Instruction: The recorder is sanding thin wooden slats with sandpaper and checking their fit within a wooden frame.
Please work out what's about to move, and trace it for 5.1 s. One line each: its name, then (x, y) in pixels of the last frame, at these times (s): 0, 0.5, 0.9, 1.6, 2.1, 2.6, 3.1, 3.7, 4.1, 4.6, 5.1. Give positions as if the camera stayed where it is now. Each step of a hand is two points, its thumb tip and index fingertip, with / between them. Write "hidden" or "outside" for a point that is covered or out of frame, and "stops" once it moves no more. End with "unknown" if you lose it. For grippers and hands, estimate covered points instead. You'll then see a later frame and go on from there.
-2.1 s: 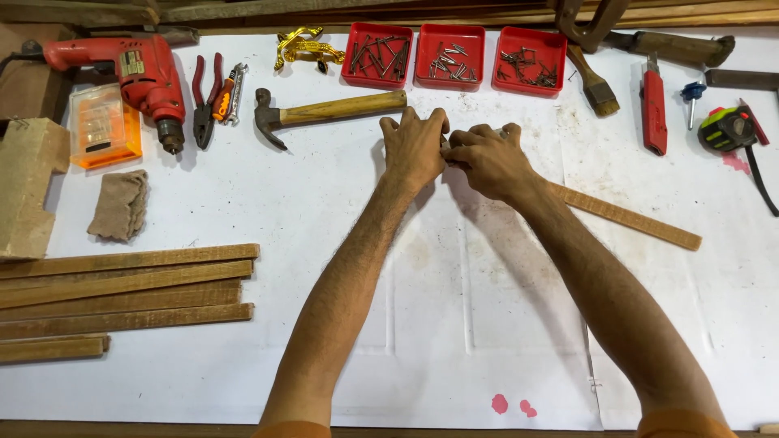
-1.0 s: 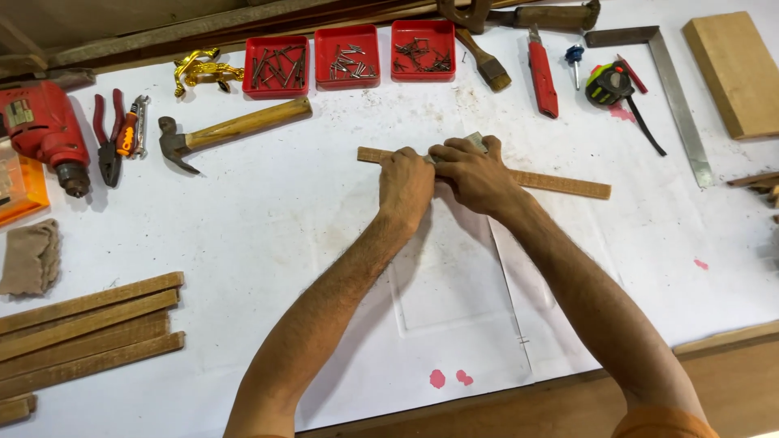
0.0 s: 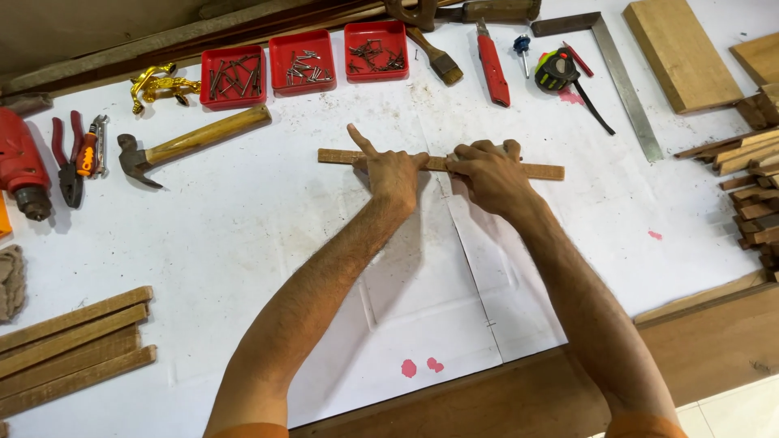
long thin wooden slat: (441, 164) (468, 176) (427, 174) (329, 138) (320, 153) (318, 191) (296, 236) (271, 202) (210, 171) (157, 165) (189, 163)
folded sandpaper: (484, 162) (586, 172) (574, 175) (570, 182) stops
wooden-handled paintbrush: (435, 56) (435, 56) (435, 56) (427, 58) (447, 117) (438, 114) (455, 111) (359, 171) (375, 171) (392, 179) (421, 162)
left hand: (379, 190)/(419, 156) (444, 189)/(452, 160) (429, 170)/(438, 153) (349, 152)/(344, 147) (354, 152)/(356, 150) (352, 165)/(351, 154) (338, 210)/(341, 204) (310, 150)/(314, 136) (253, 139)/(257, 131) (210, 136)/(210, 123) (230, 134)/(231, 122)
right hand: (459, 182)/(448, 170) (564, 174)/(558, 157) (553, 169)/(558, 147) (429, 81)/(433, 58) (455, 120)/(460, 118) (437, 143)/(437, 133) (431, 121)/(439, 111) (340, 176)/(336, 155) (361, 187)/(351, 170) (384, 194)/(374, 181) (415, 177)/(405, 165)

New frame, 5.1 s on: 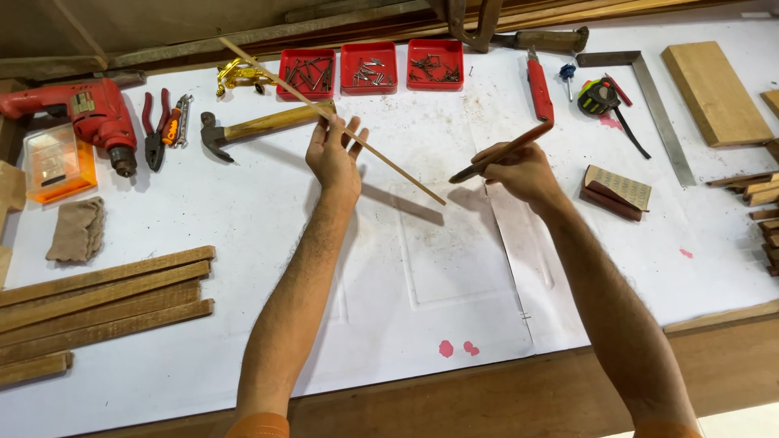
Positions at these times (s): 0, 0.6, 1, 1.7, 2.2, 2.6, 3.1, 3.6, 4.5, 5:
long thin wooden slat: (332, 119) (480, 176) (498, 182) (468, 264) (468, 264) (435, 236) (306, 261) outside (35, 347) (61, 336)
folded sandpaper: (615, 192) (615, 192) (616, 189) (550, 189) (457, 222) (484, 206) (481, 211) stops
wooden-handled paintbrush: (500, 153) (557, 186) (568, 193) stops
short golden wooden stick: (29, 369) (29, 369) (29, 369) (29, 369) (29, 369) (29, 369) (29, 369) (29, 369) outside outside
left hand: (330, 118)/(327, 110) (471, 175)/(460, 167) (484, 177)/(471, 156) (478, 217)/(460, 188) (454, 262)/(434, 230) (413, 238)/(406, 231) (248, 260)/(243, 264) (100, 391)/(75, 372) (3, 403)/outside (42, 387)/(29, 367)
right hand: (484, 172)/(476, 161) (544, 192)/(558, 199) (596, 193)/(611, 176) (551, 187)/(557, 162) (459, 215)/(463, 200) (493, 204)/(504, 186) (389, 187)/(376, 175) (152, 372)/(136, 355) (85, 344)/(82, 334) (99, 335)/(91, 326)

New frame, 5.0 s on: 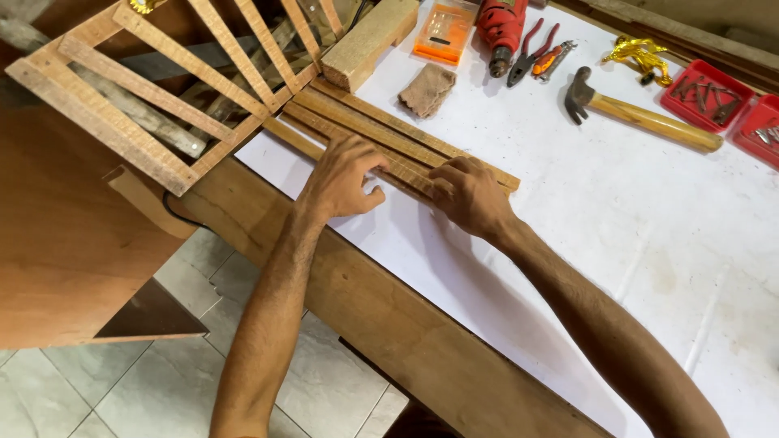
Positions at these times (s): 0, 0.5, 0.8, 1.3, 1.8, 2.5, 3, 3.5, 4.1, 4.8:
long thin wooden slat: (389, 165) (380, 184) stops
short golden wooden stick: (307, 148) (318, 177) stops
left hand: (377, 191)/(381, 173) (590, 225)/(599, 218) (757, 308)/(769, 307) outside outside outside outside outside outside outside
right hand: (432, 188)/(431, 178) (630, 237)/(637, 222) outside outside outside outside outside outside outside outside

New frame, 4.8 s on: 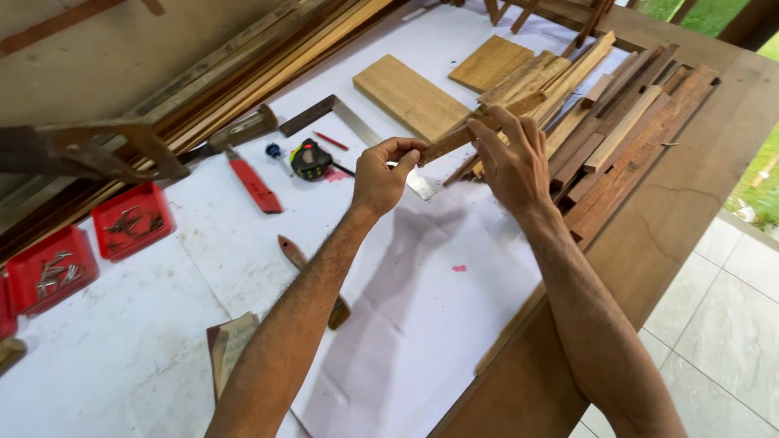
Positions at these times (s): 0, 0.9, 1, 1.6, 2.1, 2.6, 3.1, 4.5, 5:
folded sandpaper: (232, 350) (232, 350) (266, 346) (212, 307) (223, 290) (234, 286) (240, 277) (227, 288) (224, 284)
short brown wooden slat: (475, 129) (199, 302) (181, 320) (173, 341) (181, 331) (194, 322) (198, 311) (193, 320) (186, 333)
left hand: (415, 153)/(423, 148) (189, 329)/(176, 326) (178, 344)/(163, 341) (176, 359)/(162, 346) (172, 353)/(170, 350) (191, 344)/(180, 336) (194, 333)/(193, 324) (190, 343)/(181, 337) (183, 354)/(176, 348)
right hand: (475, 145)/(474, 125) (244, 325)/(254, 286) (225, 361)/(247, 306) (190, 348)/(179, 326) (199, 323)/(194, 315) (207, 314)/(207, 304) (214, 311)/(216, 301) (204, 323)/(201, 313) (196, 323)/(198, 310)

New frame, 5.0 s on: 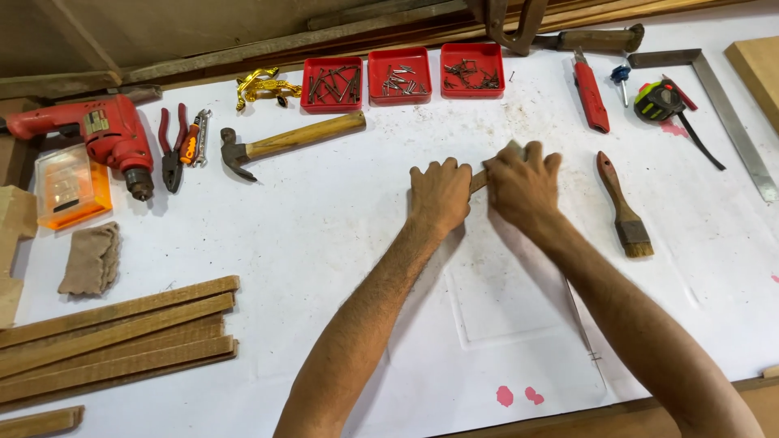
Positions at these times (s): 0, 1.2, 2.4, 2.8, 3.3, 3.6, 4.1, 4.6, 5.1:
folded sandpaper: (510, 163) (512, 176) (513, 163) (543, 154) (535, 162) (535, 167) (505, 212) (465, 201) (455, 194)
short brown wooden slat: (476, 183) (476, 183) (477, 181) (485, 176) (483, 179) (482, 183) (450, 205) (437, 208) (432, 201)
left hand: (462, 198)/(459, 190) (461, 200)/(460, 190) (461, 200)/(460, 191) (462, 201)/(460, 194) (457, 203)/(456, 198) (462, 202)/(462, 190) (430, 206)/(444, 198) (427, 197)/(429, 196) (429, 199)/(426, 196)
right hand: (483, 180)/(485, 171) (495, 191)/(492, 178) (487, 169)/(489, 165) (520, 160)/(520, 153) (510, 168)/(509, 165) (506, 172)/(506, 166) (492, 215)/(482, 202) (453, 218)/(444, 205) (445, 214)/(437, 201)

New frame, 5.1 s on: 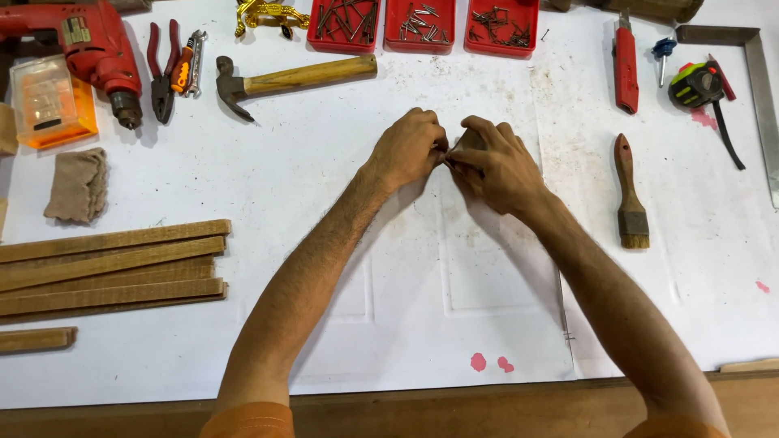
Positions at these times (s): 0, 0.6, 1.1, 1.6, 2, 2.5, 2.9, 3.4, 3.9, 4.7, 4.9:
folded sandpaper: (471, 153) (476, 159) (463, 145) (471, 149) (485, 164) (465, 151) (495, 165) (519, 184) (510, 189) (522, 170) (491, 172)
short brown wooden slat: (444, 157) (447, 159) (439, 148) (439, 147) (446, 151) (439, 149) (453, 159) (462, 171) (464, 170) (446, 176) (440, 178)
left hand: (442, 155)/(439, 151) (438, 153)/(439, 153) (436, 151)/(424, 136) (426, 163)/(418, 142) (432, 164)/(430, 146) (423, 156)/(429, 140) (457, 169)/(427, 142) (455, 171)/(425, 140) (456, 169)/(428, 137) (471, 190)/(447, 160) (456, 200)/(439, 159)
right hand: (458, 174)/(450, 159) (462, 175)/(455, 161) (445, 159)/(444, 147) (454, 172)/(448, 158) (469, 184)/(463, 169) (450, 166)/(444, 149) (477, 186)/(473, 171) (505, 202)/(502, 185) (491, 209)/(490, 194) (506, 155)/(510, 142) (474, 164)/(476, 147)

